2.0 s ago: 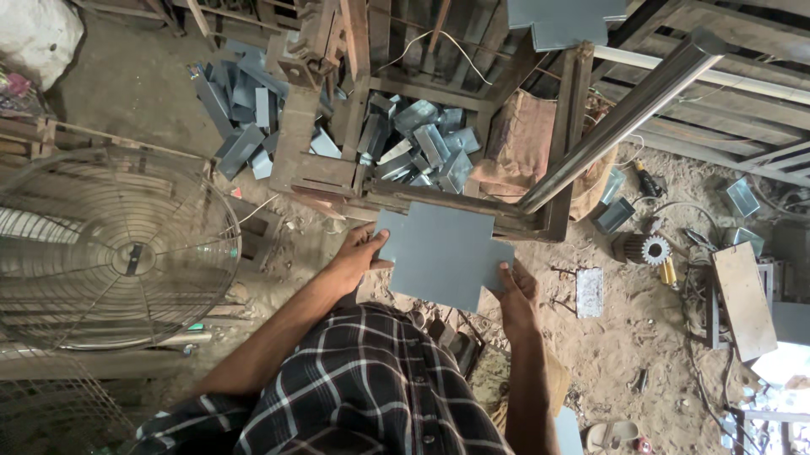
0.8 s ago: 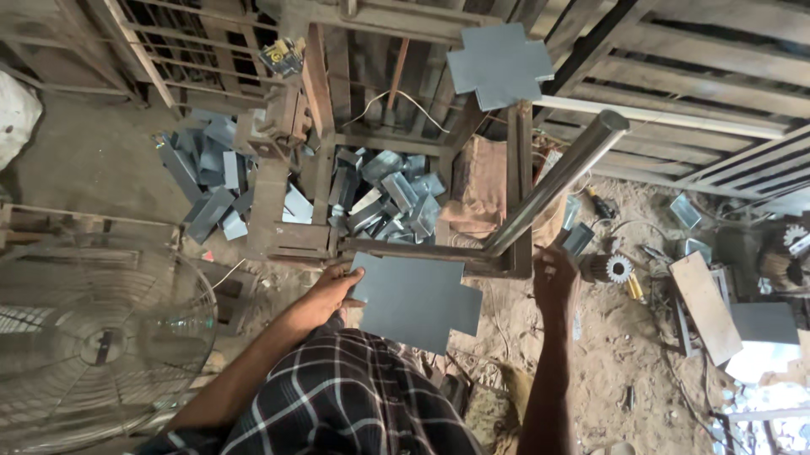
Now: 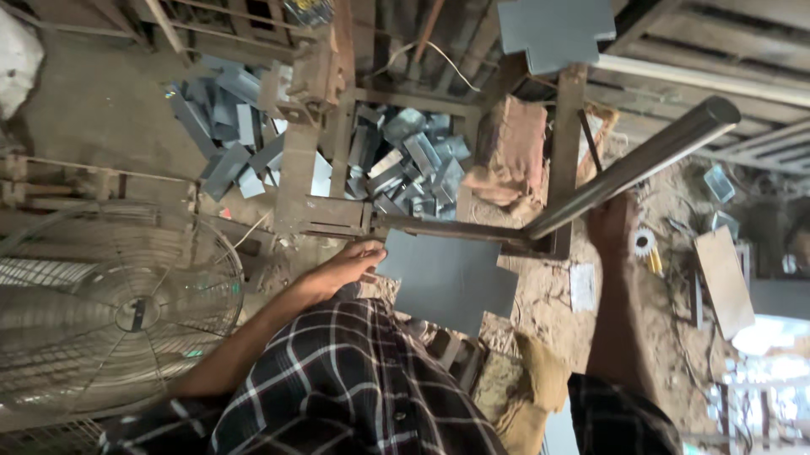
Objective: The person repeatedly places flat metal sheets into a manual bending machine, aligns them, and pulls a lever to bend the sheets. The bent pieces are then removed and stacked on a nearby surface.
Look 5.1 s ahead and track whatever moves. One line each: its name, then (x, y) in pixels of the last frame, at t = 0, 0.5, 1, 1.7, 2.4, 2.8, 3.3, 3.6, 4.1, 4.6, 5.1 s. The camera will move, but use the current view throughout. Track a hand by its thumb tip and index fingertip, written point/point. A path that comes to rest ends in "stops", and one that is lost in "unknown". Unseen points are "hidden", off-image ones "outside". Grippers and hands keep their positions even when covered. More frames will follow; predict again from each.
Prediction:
notched grey metal sheet: (447, 279) (444, 278) (446, 280) (446, 280) (445, 280) (448, 279) (446, 279) (446, 280) (448, 279) (457, 267) (455, 265)
thin dark hand tool: (595, 158) (567, 358) (486, 336) (482, 374) (475, 354) (476, 350) (463, 383) (471, 362) (489, 352) (506, 343) (686, 297)
left hand: (383, 252)/(387, 254) (402, 253)/(406, 253) (403, 255)/(403, 261) (401, 254)/(401, 260) (400, 253)/(404, 256) (401, 254)/(404, 257) (401, 252)/(406, 256) (400, 254)/(405, 257) (401, 255)/(404, 258) (407, 258)/(411, 259) (390, 253)/(397, 256)
right hand: (590, 193)/(602, 179) (589, 365)/(583, 357) (504, 346)/(507, 346) (506, 376)/(513, 381) (489, 366)/(492, 372) (493, 360)/(493, 357) (486, 377)/(489, 377) (487, 369)/(490, 374) (506, 359)/(513, 369) (517, 351)/(521, 350) (694, 325)/(697, 319)

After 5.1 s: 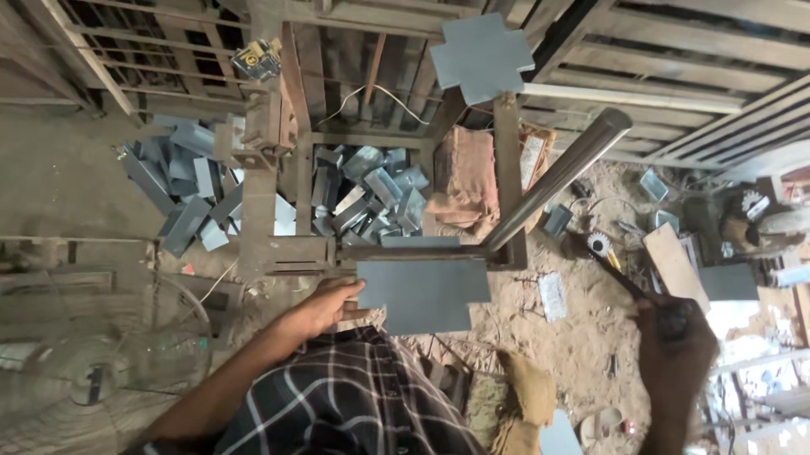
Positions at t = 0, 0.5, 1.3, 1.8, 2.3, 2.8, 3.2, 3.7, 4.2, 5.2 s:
thin dark hand tool: (626, 283) (533, 195) (510, 165) (509, 151) stops
left hand: (360, 284)/(367, 286) (340, 298)/(348, 293) (313, 292)/(324, 288) (333, 275)/(338, 274) (366, 263)/(372, 263) (364, 262)/(370, 261) (363, 263)/(370, 262) (364, 261)/(367, 265) (370, 264)/(373, 268) (374, 274)/(378, 276)
right hand: (640, 308)/(642, 303) (531, 203)/(538, 201) (521, 178)/(520, 177) (539, 224)/(547, 221) (500, 287)/(487, 288) (479, 282)/(471, 284) (477, 281)/(474, 285) (479, 282)/(472, 285) (512, 266)/(501, 286) (579, 171)/(612, 125)

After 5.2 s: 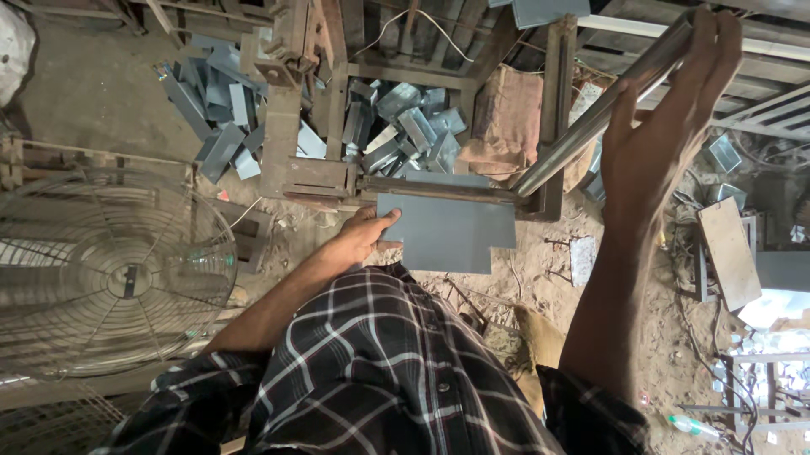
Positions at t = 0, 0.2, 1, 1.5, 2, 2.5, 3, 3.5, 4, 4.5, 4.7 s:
long steel lever handle: (611, 106) (610, 107) (606, 108) (609, 111) (625, 190) (608, 257) (595, 244) (531, 275) (524, 270) (515, 264) (518, 266)
left hand: (395, 211)/(400, 214) (395, 212)/(399, 215) (395, 212)/(400, 213) (395, 213)/(390, 222) (394, 215)/(396, 218) (396, 208)/(396, 207) (400, 205)/(393, 210) (399, 206)/(395, 203) (370, 217)/(375, 229) (449, 263)/(454, 236) (459, 268)/(469, 243)
right hand: (640, 97)/(694, 30) (639, 99)/(696, 32) (632, 95)/(702, 23) (637, 91)/(694, 33) (676, 187)/(708, 169) (655, 249)/(664, 284) (565, 275)/(570, 247) (520, 338)/(541, 302) (503, 334)/(547, 305) (507, 335)/(534, 305) (503, 338)/(539, 307)

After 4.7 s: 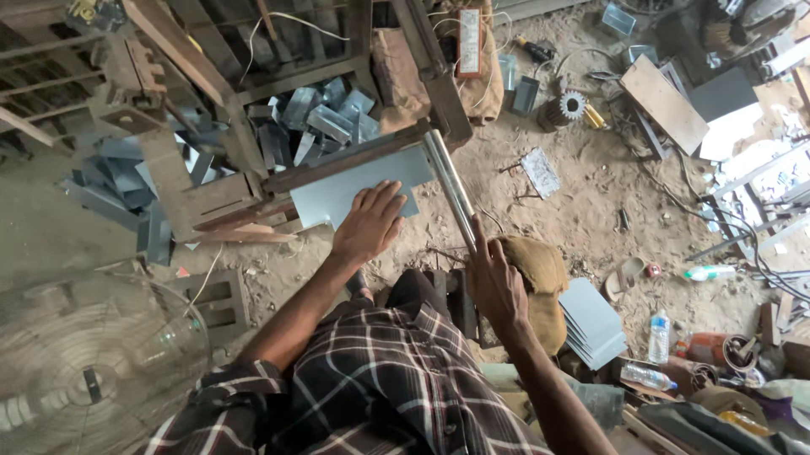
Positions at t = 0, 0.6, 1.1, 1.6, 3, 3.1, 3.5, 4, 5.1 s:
long steel lever handle: (453, 192) (447, 196) (446, 196) (446, 196) (446, 197) (444, 196) (442, 197) (446, 204) (457, 211)
left hand: (402, 221)/(400, 194) (399, 219)/(396, 196) (397, 192)/(382, 157) (390, 184)/(364, 143) (386, 185)/(370, 144) (385, 184)/(370, 144) (384, 185)/(370, 144) (390, 191)/(377, 150) (400, 209)/(402, 178)
right hand: (467, 262)/(482, 217) (455, 261)/(470, 228) (455, 260)/(470, 226) (457, 262)/(472, 226) (456, 259)/(471, 226) (456, 261)/(471, 226) (452, 259)/(467, 228) (456, 263)/(478, 227) (459, 260)/(470, 265)

